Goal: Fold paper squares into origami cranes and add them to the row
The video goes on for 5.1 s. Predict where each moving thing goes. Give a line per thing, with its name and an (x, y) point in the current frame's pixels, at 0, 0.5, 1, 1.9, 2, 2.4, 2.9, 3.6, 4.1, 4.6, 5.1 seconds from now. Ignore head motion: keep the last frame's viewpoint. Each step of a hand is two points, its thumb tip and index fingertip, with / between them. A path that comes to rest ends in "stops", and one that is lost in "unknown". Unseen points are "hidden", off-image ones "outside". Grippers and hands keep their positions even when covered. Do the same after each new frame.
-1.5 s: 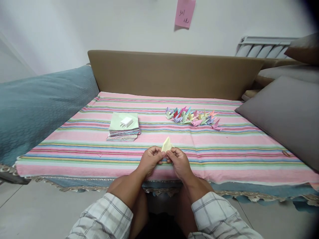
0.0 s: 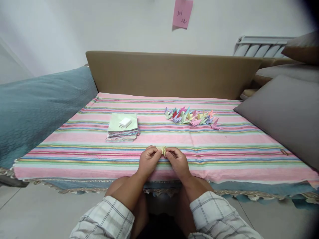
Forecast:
left hand: (161, 151)/(161, 156) (163, 152)/(163, 157) (163, 153)/(163, 156) (164, 152)/(160, 151) (164, 151)/(161, 152) (160, 151)/(162, 155) (162, 150)/(163, 158) (162, 149)/(163, 159) (158, 145)/(159, 157) (158, 143)/(160, 152) (155, 143)/(155, 148)
right hand: (166, 153)/(166, 151) (167, 152)/(166, 149) (167, 150)/(168, 150) (167, 149)/(166, 149) (167, 149)/(166, 149) (166, 151)/(165, 150) (167, 150)/(164, 151) (166, 149)/(165, 155) (168, 146)/(167, 154) (167, 145)/(166, 151) (174, 144)/(169, 151)

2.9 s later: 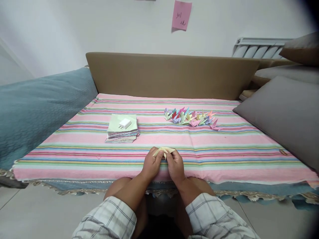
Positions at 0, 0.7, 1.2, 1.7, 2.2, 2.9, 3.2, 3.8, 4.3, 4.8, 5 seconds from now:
left hand: (162, 151)/(163, 159) (162, 150)/(163, 160) (158, 146)/(159, 158) (157, 144)/(160, 153) (155, 144)/(154, 149) (156, 146)/(156, 155) (156, 148)/(156, 157) (158, 146)/(160, 151) (153, 143)/(153, 150) stops
right hand: (166, 151)/(164, 152) (165, 150)/(165, 156) (168, 146)/(167, 154) (167, 146)/(166, 152) (174, 145)/(168, 152) (171, 148)/(168, 148) (167, 148)/(166, 153) (172, 144)/(171, 147) stops

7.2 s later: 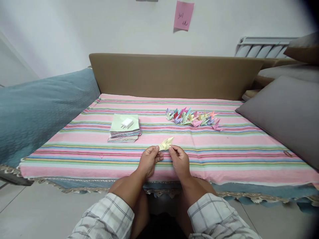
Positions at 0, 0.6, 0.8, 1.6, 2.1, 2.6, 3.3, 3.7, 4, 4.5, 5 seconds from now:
pale yellow origami crane: (166, 145) (165, 145) (165, 144) (191, 128) (208, 124) stops
pale green paper square: (123, 124) (123, 124) (123, 124) (123, 124) (123, 124) (123, 124) (123, 124) (123, 124) (125, 123) (124, 125) (151, 130)
white USB charger plug: (128, 123) (128, 123) (128, 123) (128, 123) (128, 123) (128, 123) (127, 121) (125, 124) (121, 123) (117, 117) (126, 122)
left hand: (160, 146)/(160, 151) (161, 147)/(159, 148) (160, 148)/(159, 148) (158, 145)/(159, 147) (162, 147)/(161, 149) (163, 148)/(163, 150) (129, 126)/(127, 123) (130, 127)/(123, 128) (125, 124)/(120, 127) (121, 119)/(118, 123) (128, 125)/(122, 119)
right hand: (170, 148)/(169, 147) (169, 149)/(168, 148) (170, 149)/(168, 148) (193, 131)/(191, 131) (212, 125)/(209, 127) (217, 126)/(214, 127) (165, 142)/(164, 141) (139, 134)/(136, 132) (137, 132)/(135, 134) (137, 130)/(137, 132) (162, 137)/(162, 140)

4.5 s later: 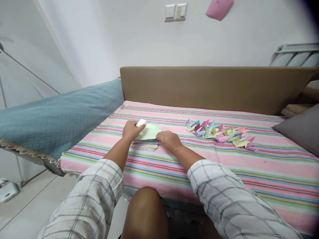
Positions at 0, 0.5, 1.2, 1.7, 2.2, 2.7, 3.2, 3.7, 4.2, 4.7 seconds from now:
pale green paper square: (149, 133) (178, 142) (199, 167) (199, 168) (198, 161) (199, 161) (198, 163) stops
white USB charger plug: (141, 123) (148, 129) stops
left hand: (145, 125)/(141, 129) (150, 131)/(145, 125) (189, 175)/(194, 173) (181, 176)/(178, 164) (174, 165)/(173, 166) (174, 162)/(170, 166) (180, 167)/(184, 164) (196, 187)/(195, 170) (193, 185)/(191, 169) (178, 168)/(172, 169)
right hand: (158, 138)/(157, 139) (185, 149)/(185, 152) (203, 176)/(197, 164) (210, 176)/(205, 166) (212, 172)/(207, 169) (211, 167)/(211, 171) (208, 168)/(214, 175) (204, 172)/(202, 169) (210, 176)/(205, 175) (217, 175)/(213, 176)

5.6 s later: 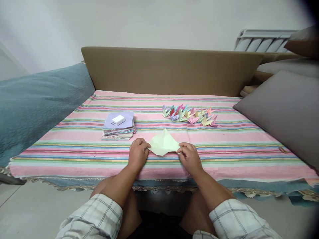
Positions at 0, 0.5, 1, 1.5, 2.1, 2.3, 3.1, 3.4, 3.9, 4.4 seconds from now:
pale green paper square: (163, 143) (162, 147) (164, 149) (165, 153) (164, 148) (164, 148) (163, 144) stops
left hand: (146, 148)/(150, 147) (152, 153)/(157, 153) (155, 157)/(160, 155) (153, 158)/(153, 153) (150, 156)/(147, 154) (150, 154)/(146, 154) (148, 148)/(145, 146) (160, 157)/(163, 150) (170, 171)/(168, 152) (169, 171)/(168, 152)
right hand: (181, 153)/(177, 153) (178, 155)/(173, 157) (171, 165)/(165, 158) (180, 158)/(174, 153) (184, 153)/(180, 151) (183, 153)/(181, 152) (180, 148)/(183, 152) (180, 148)/(183, 151) (176, 152)/(175, 149) (172, 156)/(169, 150)

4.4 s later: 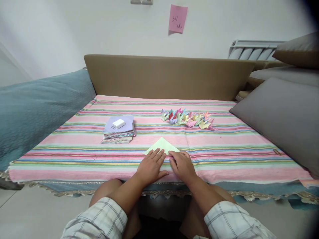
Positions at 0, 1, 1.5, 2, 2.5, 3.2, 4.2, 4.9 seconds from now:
pale green paper square: (162, 146) (163, 147) (163, 148) (163, 148) (163, 153) (165, 149) stops
left hand: (168, 174)/(168, 155) (161, 168)/(159, 154) (148, 154)/(146, 151) (147, 154)/(147, 152) (142, 153)/(147, 153) (166, 174)/(167, 161) (161, 166)/(163, 156) (155, 162)/(161, 157)
right hand: (171, 158)/(168, 153) (181, 154)/(177, 151) (178, 155)/(178, 148) (179, 155)/(178, 151) (182, 156)/(178, 157) (180, 152)/(177, 151) (176, 163)/(170, 164) (181, 159)/(174, 151)

